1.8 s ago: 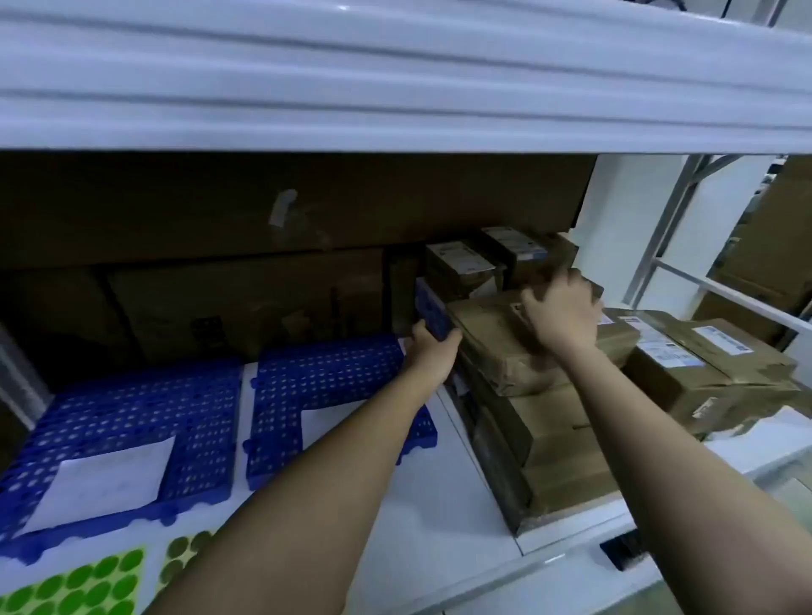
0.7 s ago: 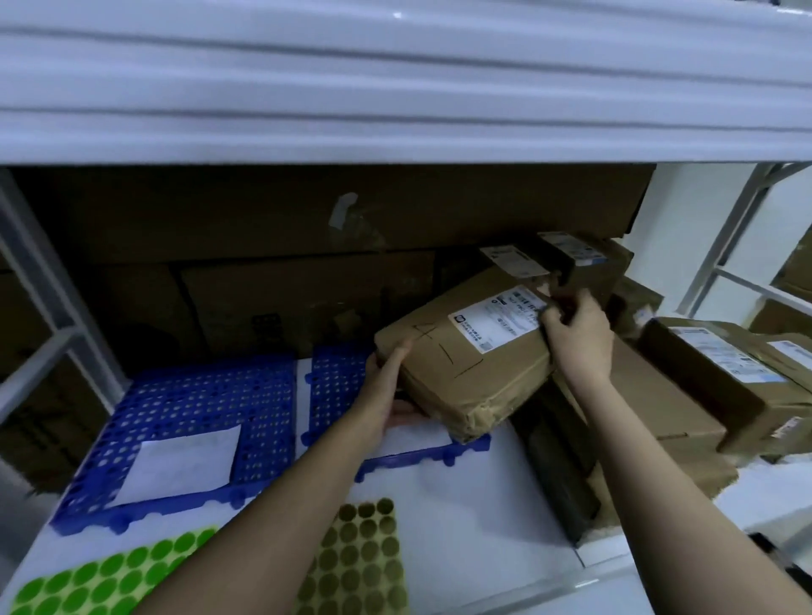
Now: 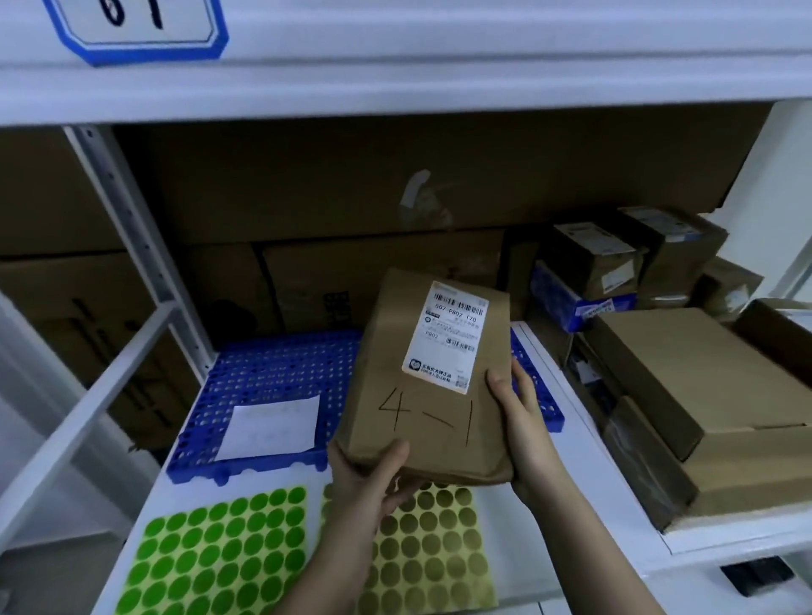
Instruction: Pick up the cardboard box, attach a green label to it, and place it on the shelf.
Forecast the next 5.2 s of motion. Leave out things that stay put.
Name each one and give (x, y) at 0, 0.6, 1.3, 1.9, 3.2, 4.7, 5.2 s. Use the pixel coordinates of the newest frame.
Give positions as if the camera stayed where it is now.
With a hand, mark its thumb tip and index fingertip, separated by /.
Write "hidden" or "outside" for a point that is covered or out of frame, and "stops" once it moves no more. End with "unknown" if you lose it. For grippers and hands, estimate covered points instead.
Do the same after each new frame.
cardboard box marked 4-1: (431, 378) (452, 408) (448, 407) (534, 473) (561, 479) (545, 481) (545, 481)
sheet of green dot stickers: (213, 558) (213, 558) (213, 558) (213, 558) (213, 558) (216, 591) (210, 560)
left hand: (412, 445)/(366, 412) (379, 409)/(373, 378) (357, 414)/(352, 385) (483, 462)/(469, 449) (371, 484)/(381, 471) (277, 525)/(283, 475) (262, 453)/(270, 446)
right hand: (489, 367)/(502, 351) (515, 394)/(539, 339) (534, 405)/(546, 350) (578, 444)/(573, 443) (499, 431)/(497, 413) (297, 507)/(300, 484) (275, 459)/(275, 449)

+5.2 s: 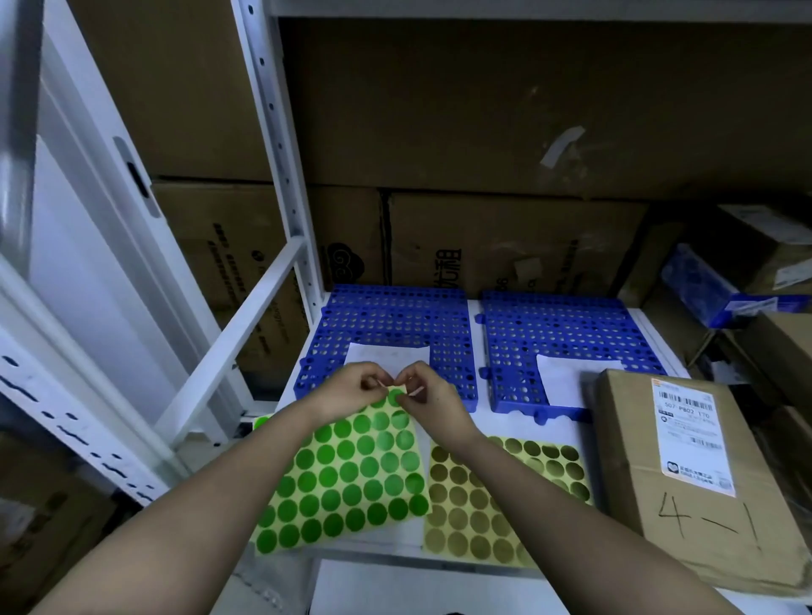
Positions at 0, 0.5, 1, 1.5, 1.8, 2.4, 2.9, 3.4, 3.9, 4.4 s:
round green sticker: (396, 397) (409, 392) (408, 400) (427, 408) (449, 417) (642, 446) (704, 486) (698, 494) stops
left hand: (386, 389)/(393, 384) (391, 381)/(404, 374) (392, 389)/(403, 383) (391, 418)/(403, 404) (393, 432)/(408, 405) (597, 455)/(592, 414) (668, 479)/(661, 423) (662, 484)/(664, 432) (660, 486)/(664, 436) (701, 475)/(655, 408)
right hand: (398, 396)/(400, 387) (405, 389)/(399, 378) (411, 395)/(404, 391) (430, 405)/(425, 398) (451, 413)/(452, 404) (648, 448)/(654, 450) (700, 483)/(721, 487) (700, 481)/(709, 485) (695, 490)/(704, 475) (700, 480)/(709, 456)

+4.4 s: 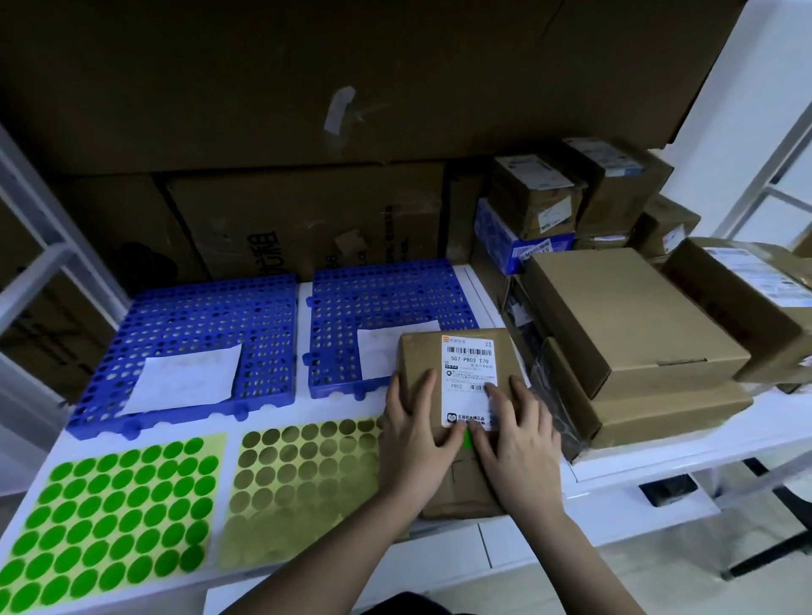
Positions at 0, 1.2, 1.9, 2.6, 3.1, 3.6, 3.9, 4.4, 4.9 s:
cardboard box marked 4-1: (466, 422) (440, 377) (292, 299) (178, 320) (191, 314) (174, 314) (169, 304) (167, 298) (167, 296)
round green sticker: (467, 440) (436, 387) (292, 298) (150, 309) (171, 294) (152, 294) (148, 284) (141, 281) (140, 279)
left hand: (468, 419)/(435, 365) (394, 368)/(376, 348) (235, 344)/(237, 345) (82, 330)/(103, 339) (103, 333)/(101, 341) (96, 330)/(87, 339) (102, 327)/(93, 334) (102, 326)/(88, 332) (102, 327)/(102, 331)
right hand: (470, 423)/(487, 397) (489, 370)/(488, 363) (336, 297)/(355, 297) (227, 299)/(288, 304) (237, 299)/(277, 313) (212, 298)/(250, 316) (203, 304)/(250, 308) (194, 319)/(232, 313) (200, 319)/(228, 310)

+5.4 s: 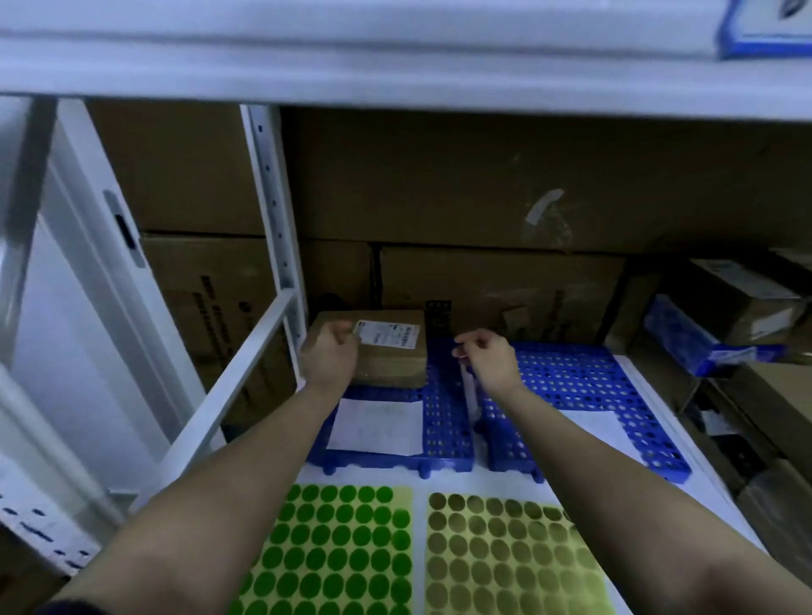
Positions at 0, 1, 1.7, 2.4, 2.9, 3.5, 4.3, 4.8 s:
flat cardboard mailer box: (780, 406) (780, 406) (783, 442) (633, 416) (537, 397) (547, 395) (534, 363) (554, 370)
left hand: (350, 331)/(349, 324) (762, 398)/(721, 382) outside/(782, 408) (669, 381)/(630, 386) (588, 381)/(537, 360) (542, 428)/(560, 360) (537, 354)/(498, 338) (569, 393)/(540, 330)
right hand: (470, 342)/(454, 344) outside outside (776, 401)/(807, 371) (646, 385)/(664, 362) (695, 366)/(636, 376) (637, 421)/(633, 389) (704, 389)/(696, 356)

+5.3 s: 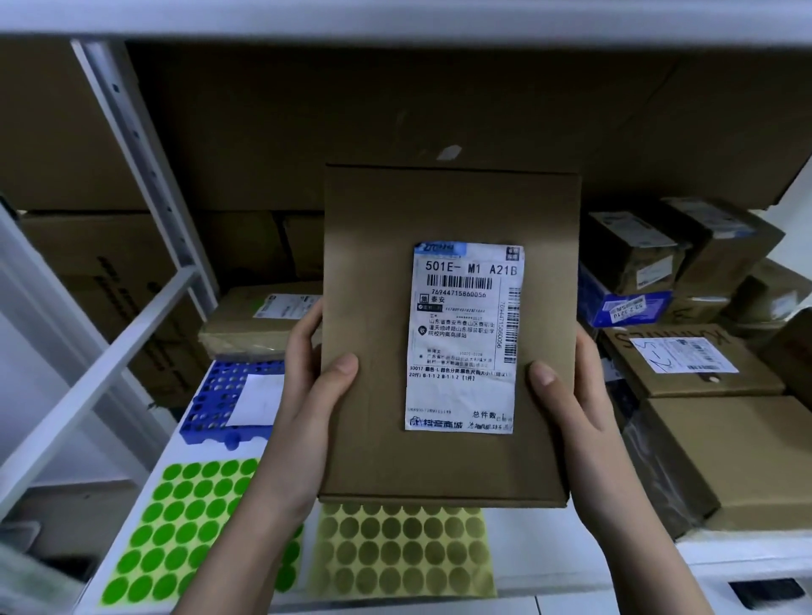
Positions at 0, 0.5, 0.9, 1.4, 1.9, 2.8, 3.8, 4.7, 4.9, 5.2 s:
flat cardboard mailer box: (448, 336) (492, 380) (528, 449) (529, 477) (538, 475) (536, 467) stops
sheet of green dot stickers: (190, 530) (190, 530) (190, 530) (190, 530) (190, 530) (190, 530) (190, 530) (209, 531) stops
sheet of gold dot stickers: (401, 550) (401, 550) (401, 550) (401, 550) (401, 550) (386, 515) stops
left hand: (351, 358)/(336, 298) (396, 377)/(389, 348) (464, 437)/(458, 416) (483, 481)/(478, 460) (463, 485)/(460, 464) (431, 514)/(416, 481) (284, 487)/(275, 449) (280, 496)/(282, 438) (275, 495)/(277, 435) (264, 456)/(278, 431)
right hand: (545, 377)/(545, 304) (577, 380)/(564, 349) (592, 442)/(581, 432) (584, 467)/(580, 459) (586, 458)/(580, 452) (585, 450)/(581, 448) (318, 456)/(315, 452) (290, 484)/(302, 450) (289, 478)/(295, 449) (284, 467)/(275, 466)

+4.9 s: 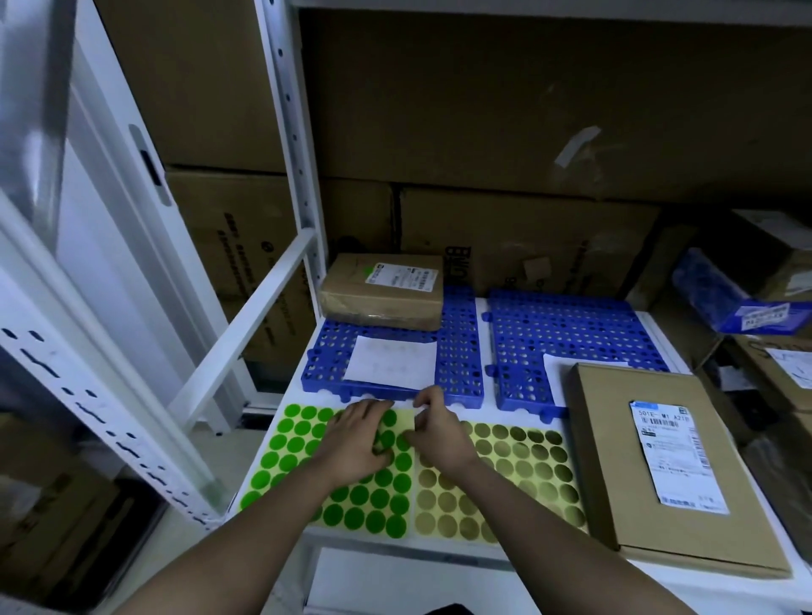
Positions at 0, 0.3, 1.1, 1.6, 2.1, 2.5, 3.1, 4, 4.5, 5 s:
round green sticker: hidden hidden (398, 432) (429, 421) (551, 424) (655, 488) (683, 519) (678, 522) (677, 521) (678, 507)
left hand: (393, 448)/(393, 394) (384, 411)/(396, 390) (382, 403)/(396, 394) (376, 431)/(398, 399) (547, 406)/(550, 415) (653, 469)/(651, 478) (680, 521)/(679, 511) (684, 507)/(640, 455) (623, 477)/(598, 423) (629, 439)/(599, 416)
right hand: (406, 434)/(414, 408) (406, 423)/(399, 421) (402, 425)/(399, 423) (435, 417)/(436, 413) (561, 423)/(565, 416) (668, 483)/(675, 484) (699, 511)/(714, 519) (706, 507)/(725, 476) (736, 485)/(745, 464) (741, 457)/(722, 451)

